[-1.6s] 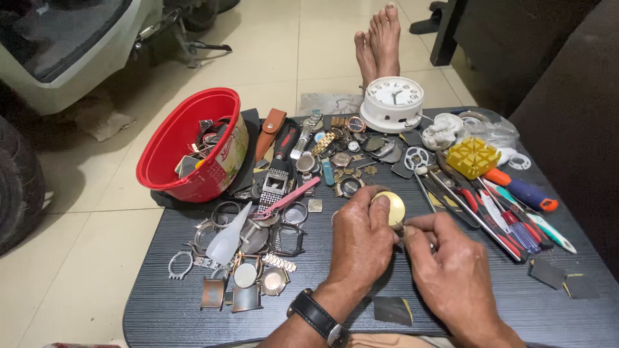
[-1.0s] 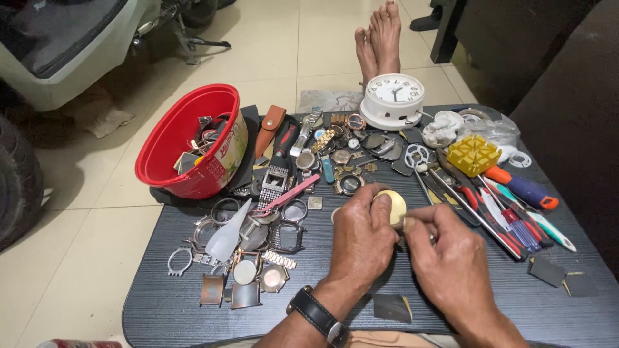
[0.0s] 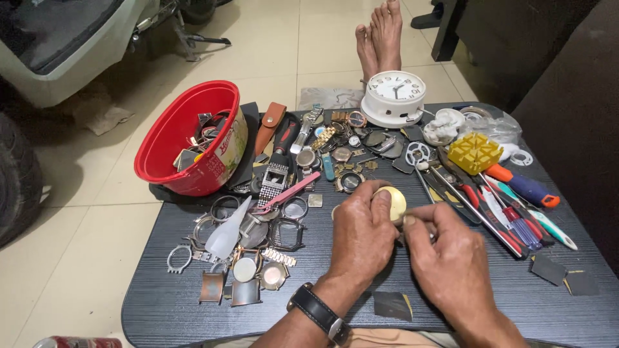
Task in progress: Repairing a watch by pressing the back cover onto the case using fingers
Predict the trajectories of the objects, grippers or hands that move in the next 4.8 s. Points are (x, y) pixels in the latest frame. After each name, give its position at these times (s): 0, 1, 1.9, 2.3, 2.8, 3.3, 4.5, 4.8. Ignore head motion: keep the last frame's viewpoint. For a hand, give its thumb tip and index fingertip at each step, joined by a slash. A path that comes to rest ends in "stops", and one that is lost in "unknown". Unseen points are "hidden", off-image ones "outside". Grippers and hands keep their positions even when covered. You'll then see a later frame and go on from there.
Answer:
right hand: (412, 226)/(412, 225) (413, 220)/(411, 221) (413, 227)/(413, 227) (413, 223)/(414, 221) (411, 227)/(411, 226) (409, 221)/(416, 206) (416, 221)/(414, 229) (414, 225)/(412, 231)

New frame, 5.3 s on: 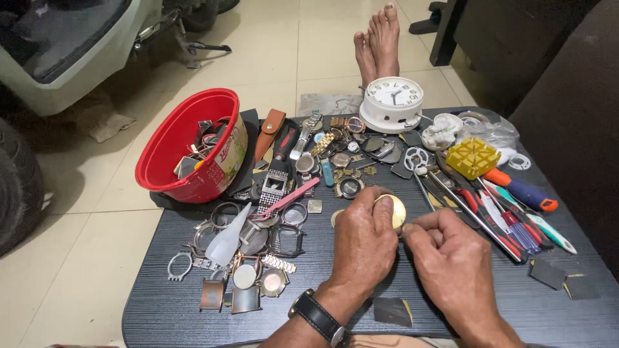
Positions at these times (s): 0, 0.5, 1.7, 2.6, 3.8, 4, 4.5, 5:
left hand: (386, 203)/(389, 198) (383, 203)/(389, 200) (389, 205)/(393, 203) (387, 201)/(382, 196) (390, 201)/(389, 214) stops
right hand: (413, 233)/(413, 241) (412, 228)/(410, 236) (410, 223)/(410, 231) (413, 221)/(410, 213) (413, 221)/(412, 226) stops

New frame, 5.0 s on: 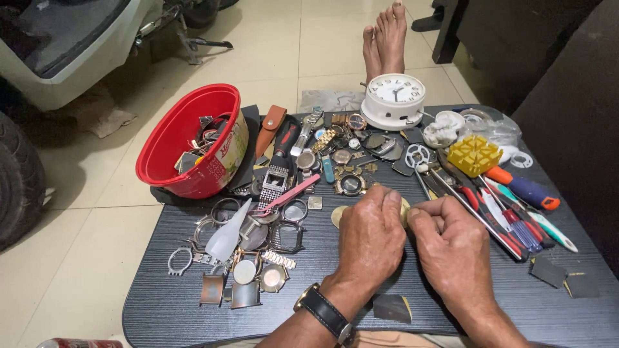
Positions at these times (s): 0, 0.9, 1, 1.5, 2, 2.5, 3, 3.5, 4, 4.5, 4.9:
left hand: (393, 197)/(392, 211) (388, 194)/(391, 202) (389, 194)/(390, 203) (394, 198)/(394, 210) (394, 199)/(392, 212) (388, 193)/(391, 205) (389, 195)/(391, 206) (392, 196)/(392, 212) (388, 194)/(388, 206) (388, 195)/(390, 204) (388, 195)/(388, 199)
right hand: (416, 216)/(414, 223) (422, 218)/(420, 220) (415, 224)/(414, 229) (414, 217)/(412, 222) (414, 214)/(413, 221) (413, 220)/(410, 225) (417, 224)/(413, 229) (416, 215)/(414, 221) (418, 229)/(417, 234) (416, 217)/(415, 222) (410, 229)/(408, 232)

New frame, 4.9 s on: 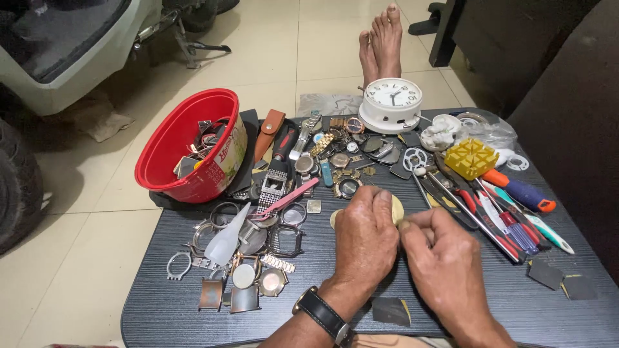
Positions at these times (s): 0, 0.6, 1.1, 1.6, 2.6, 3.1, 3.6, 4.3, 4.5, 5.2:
round gold watch case: (394, 210) (390, 206) (389, 203) (380, 201) (384, 201) (383, 202) (383, 202) (384, 202) stops
left hand: (385, 198)/(386, 201) (389, 199)/(389, 212) (386, 201)/(385, 199) (375, 197)/(379, 185) (380, 199)/(382, 186) (378, 198)/(381, 184) (378, 198)/(382, 185) (379, 200)/(383, 186) (379, 200)/(384, 187) (378, 199)/(387, 190)
right hand: (408, 231)/(406, 234) (406, 208)/(407, 206) (418, 205)/(420, 202) (401, 221)/(402, 230) (409, 213)/(408, 220) (404, 222)/(407, 231) (405, 221)/(405, 229) (400, 215)/(402, 225) (396, 221)/(397, 229) (404, 213)/(405, 223)

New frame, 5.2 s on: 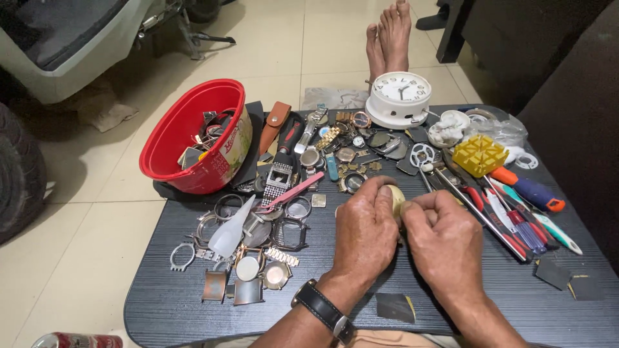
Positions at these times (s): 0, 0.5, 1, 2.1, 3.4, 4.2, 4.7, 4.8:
left hand: (385, 193)/(394, 185) (383, 191)/(390, 180) (383, 191)/(383, 184) (382, 193)/(389, 195) (386, 195)/(395, 200) (384, 193)/(390, 198) stops
right hand: (410, 209)/(410, 218) (403, 220)/(403, 229) (407, 208)/(404, 215) (409, 208)/(408, 217) (410, 206)/(408, 214) (403, 210)/(405, 223) (403, 218)/(404, 230) (404, 217)/(405, 226)

